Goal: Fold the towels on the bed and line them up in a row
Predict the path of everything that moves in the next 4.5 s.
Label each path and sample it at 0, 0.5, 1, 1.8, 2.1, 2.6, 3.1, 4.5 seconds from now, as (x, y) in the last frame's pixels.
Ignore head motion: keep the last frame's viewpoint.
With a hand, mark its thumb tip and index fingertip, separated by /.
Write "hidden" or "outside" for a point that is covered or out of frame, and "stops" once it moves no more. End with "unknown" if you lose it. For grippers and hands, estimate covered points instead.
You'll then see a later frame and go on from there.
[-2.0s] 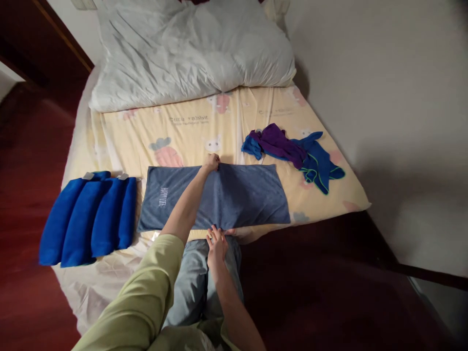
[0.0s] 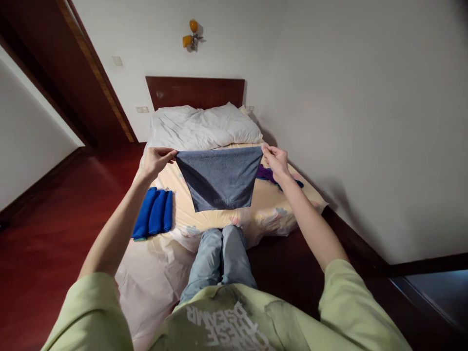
gray-blue towel with white lettering: (220, 177) (220, 183) (213, 159) (213, 197) (214, 199) stops
right hand: (259, 143)/(262, 153) (259, 160)/(264, 163) (243, 141)/(244, 146) (235, 208)/(238, 214) (237, 212)/(240, 218) unknown

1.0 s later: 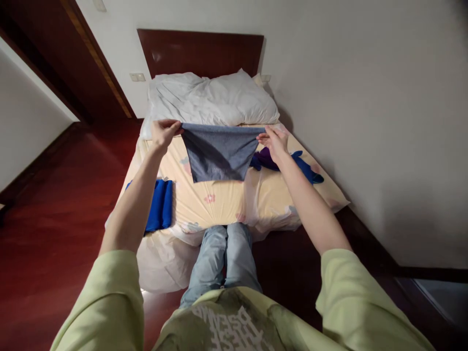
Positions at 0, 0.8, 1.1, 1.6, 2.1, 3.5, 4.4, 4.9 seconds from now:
gray-blue towel with white lettering: (220, 151) (218, 193) (218, 195) (217, 196) (218, 198) (219, 195) stops
left hand: (184, 126)/(182, 127) (193, 212)/(193, 213) (193, 214)/(192, 216) (196, 189)/(195, 191) (197, 171)/(198, 172) (215, 179)/(214, 173) (202, 211)/(202, 200) (198, 221)/(202, 211)
right hand: (262, 127)/(263, 134) (242, 208)/(245, 214) (245, 212)/(247, 218) unknown

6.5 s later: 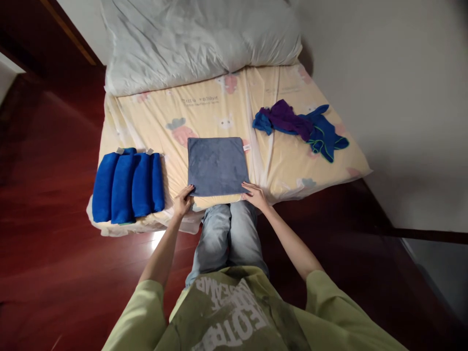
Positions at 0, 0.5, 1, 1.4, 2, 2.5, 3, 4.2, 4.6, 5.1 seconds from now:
left hand: (188, 197)/(194, 187) (191, 189)/(195, 185) (187, 185)/(189, 186) (187, 184)/(189, 190) (188, 185)/(190, 190) (190, 185)/(190, 190) (190, 186)/(190, 189) (191, 196)/(196, 185) (189, 193)/(193, 187) (188, 189)/(188, 188)
right hand: (246, 192)/(240, 185) (250, 187)/(244, 182) (251, 179)/(251, 183) (250, 178)/(253, 185) (249, 177)/(248, 181) (248, 177)/(247, 180) (247, 178)/(248, 178) (251, 185)/(244, 177) (251, 183)/(247, 179) (250, 179)/(252, 184)

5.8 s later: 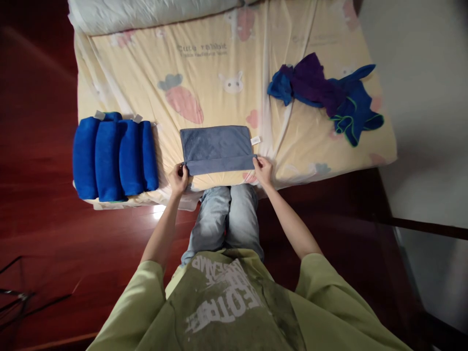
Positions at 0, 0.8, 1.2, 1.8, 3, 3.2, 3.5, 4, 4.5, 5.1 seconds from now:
left hand: (185, 166)/(185, 166) (186, 167)/(185, 165) (189, 169)/(194, 168) (195, 175)/(195, 162) (183, 166)/(182, 165) (184, 166)/(182, 167) (185, 167)/(183, 167) (186, 169)/(180, 163) (191, 172)/(194, 168) (196, 179)/(196, 163)
right hand: (254, 158)/(253, 161) (253, 159)/(253, 160) (251, 163)/(246, 159) (249, 172)/(242, 160) (251, 156)/(251, 161) (250, 156)/(251, 161) (250, 156)/(250, 161) (249, 158)/(251, 157) (247, 163)/(243, 164) (247, 172)/(240, 160)

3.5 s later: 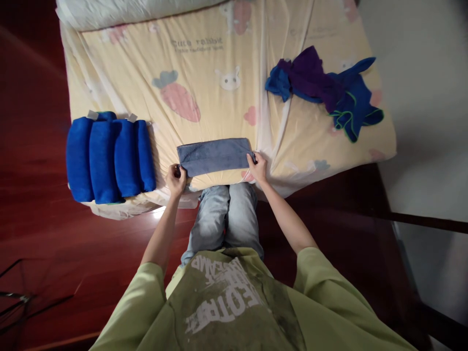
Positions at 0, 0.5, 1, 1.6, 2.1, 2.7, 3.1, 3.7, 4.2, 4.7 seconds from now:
gray-blue towel with white lettering: (216, 156) (216, 157) (216, 156) (215, 156) (217, 156) (215, 160) (214, 157) (218, 155) (212, 161) (131, 169)
left hand: (182, 167)/(180, 167) (183, 169)/(178, 163) (188, 172)/(192, 168) (194, 178)/(193, 163) (185, 172)/(184, 164) (180, 164)/(179, 160) (178, 158)/(177, 154) (192, 168)/(193, 155) (184, 177)/(188, 170) (121, 213)/(128, 200)
right hand: (248, 154)/(248, 159) (247, 156)/(249, 155) (245, 162)/(241, 163) (245, 171)/(238, 158) (252, 163)/(247, 156) (246, 153)/(249, 149) (243, 151)/(245, 148) (238, 164)/(232, 156) (241, 154)/(230, 152) (142, 129)/(133, 132)

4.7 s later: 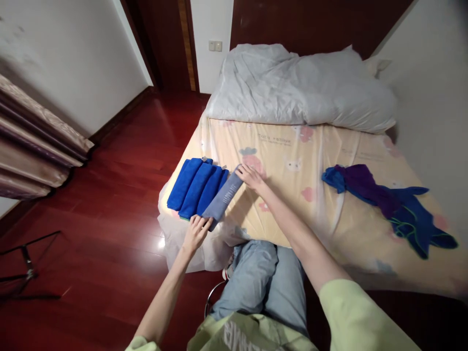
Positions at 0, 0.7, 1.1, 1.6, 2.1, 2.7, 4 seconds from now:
gray-blue towel with white lettering: (223, 197) (188, 187) (190, 182) stops
purple towel: (368, 186) (368, 186) (368, 186) (368, 186) (368, 186) (368, 186) outside
left hand: (205, 226)/(215, 219) (178, 216)/(184, 203) (190, 238)/(194, 221) (266, 281)/(269, 275) (296, 241)/(297, 236) (296, 237)/(296, 235) (288, 303)/(297, 295)
right hand: (243, 175)/(234, 175) (201, 165)/(192, 162) (238, 190)/(229, 178) (277, 282)/(269, 278) (287, 276)/(281, 269) (371, 213)/(363, 208) outside

